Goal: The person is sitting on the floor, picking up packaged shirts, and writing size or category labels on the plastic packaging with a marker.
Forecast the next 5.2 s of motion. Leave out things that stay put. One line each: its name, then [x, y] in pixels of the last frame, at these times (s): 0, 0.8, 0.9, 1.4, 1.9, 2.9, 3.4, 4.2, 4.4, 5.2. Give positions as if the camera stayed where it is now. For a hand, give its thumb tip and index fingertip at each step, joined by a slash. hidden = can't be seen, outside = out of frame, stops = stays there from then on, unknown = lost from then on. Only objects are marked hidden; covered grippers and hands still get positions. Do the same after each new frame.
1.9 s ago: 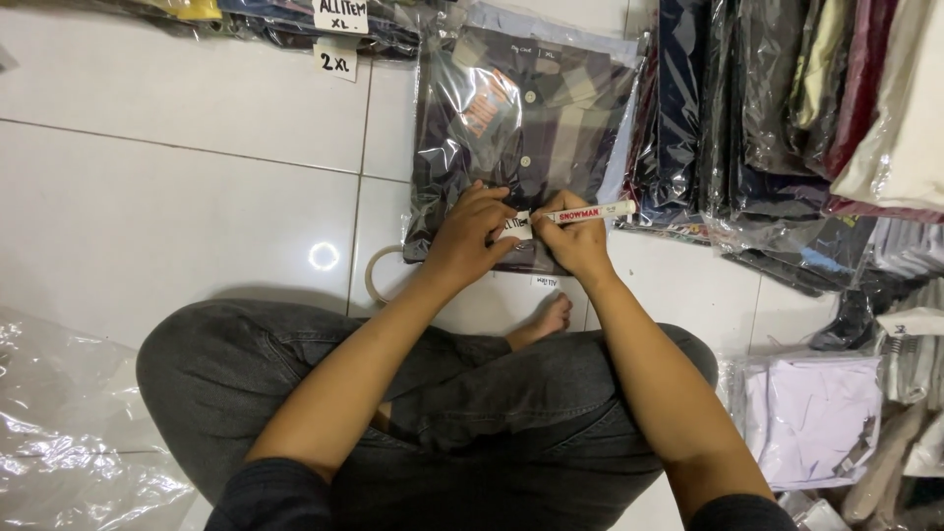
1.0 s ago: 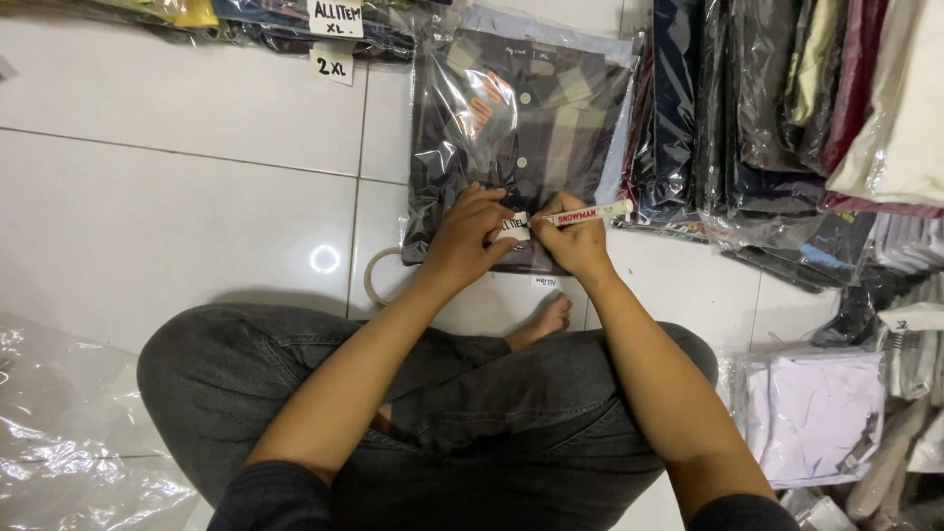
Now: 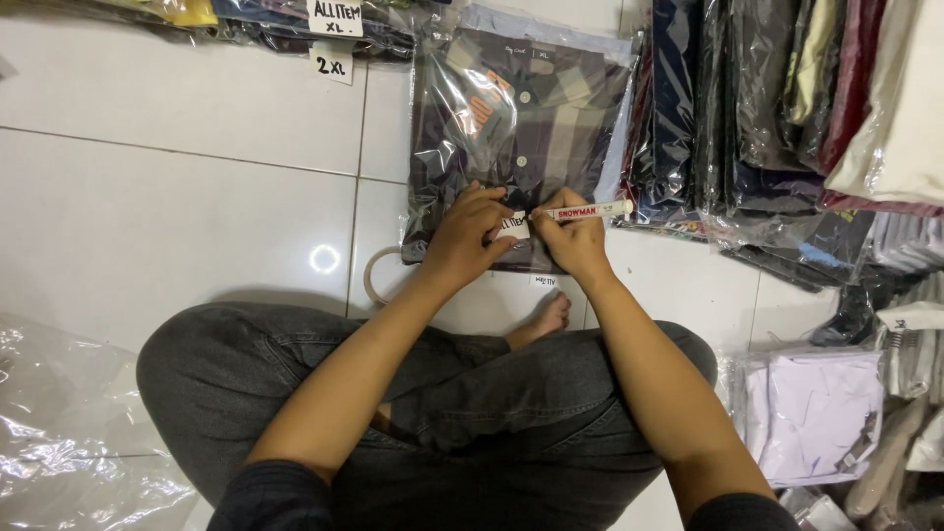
white Snowman marker: [583, 211] [622, 212] [619, 213] [580, 228] [579, 221] [564, 227] stops
left hand: [517, 242]/[489, 242] [524, 253]/[497, 236] [530, 261]/[499, 235] [513, 246]/[493, 236] [508, 245]/[485, 239] [496, 235]/[474, 245] stops
right hand: [534, 216]/[539, 220] [571, 208]/[579, 215] [566, 213]/[572, 215] [528, 233]/[535, 231] [528, 232]/[532, 233] [518, 237]/[524, 235] stops

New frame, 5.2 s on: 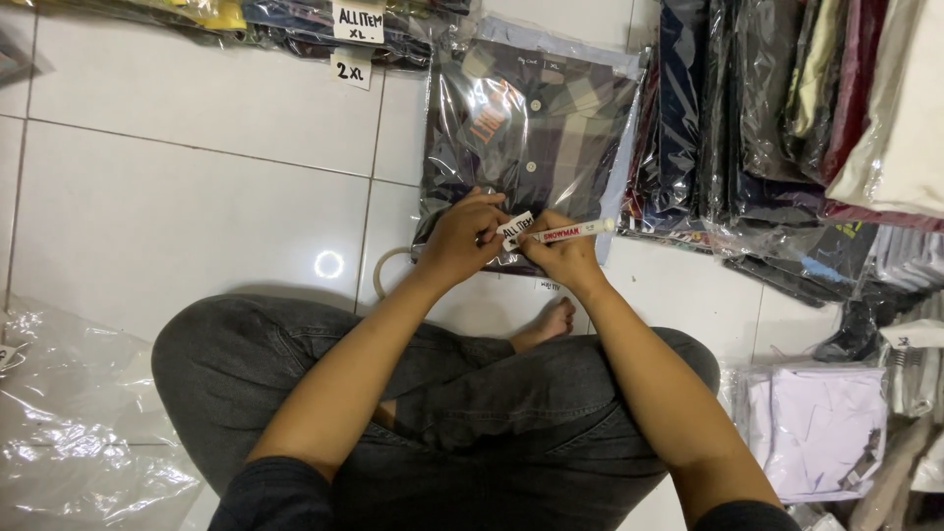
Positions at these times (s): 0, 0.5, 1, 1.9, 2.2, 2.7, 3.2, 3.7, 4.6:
white Snowman marker: [566, 232] [593, 231] [582, 232] [574, 233] [574, 232] [587, 226] [634, 215] [615, 244] [553, 253]
left hand: [504, 240]/[482, 247] [502, 241]/[480, 246] [511, 258]/[495, 245] [508, 255]/[493, 247] [510, 255]/[495, 248] [512, 257]/[498, 250] [518, 262]/[497, 250] [479, 225]/[495, 225] [494, 262]/[498, 248]
right hand: [520, 244]/[527, 241] [541, 236]/[548, 238] [533, 238]/[540, 238] [527, 244]/[535, 243] [527, 243]/[535, 243] [536, 234]/[545, 237] [583, 212]/[597, 222] [586, 228]/[581, 232] [517, 263]/[523, 259]

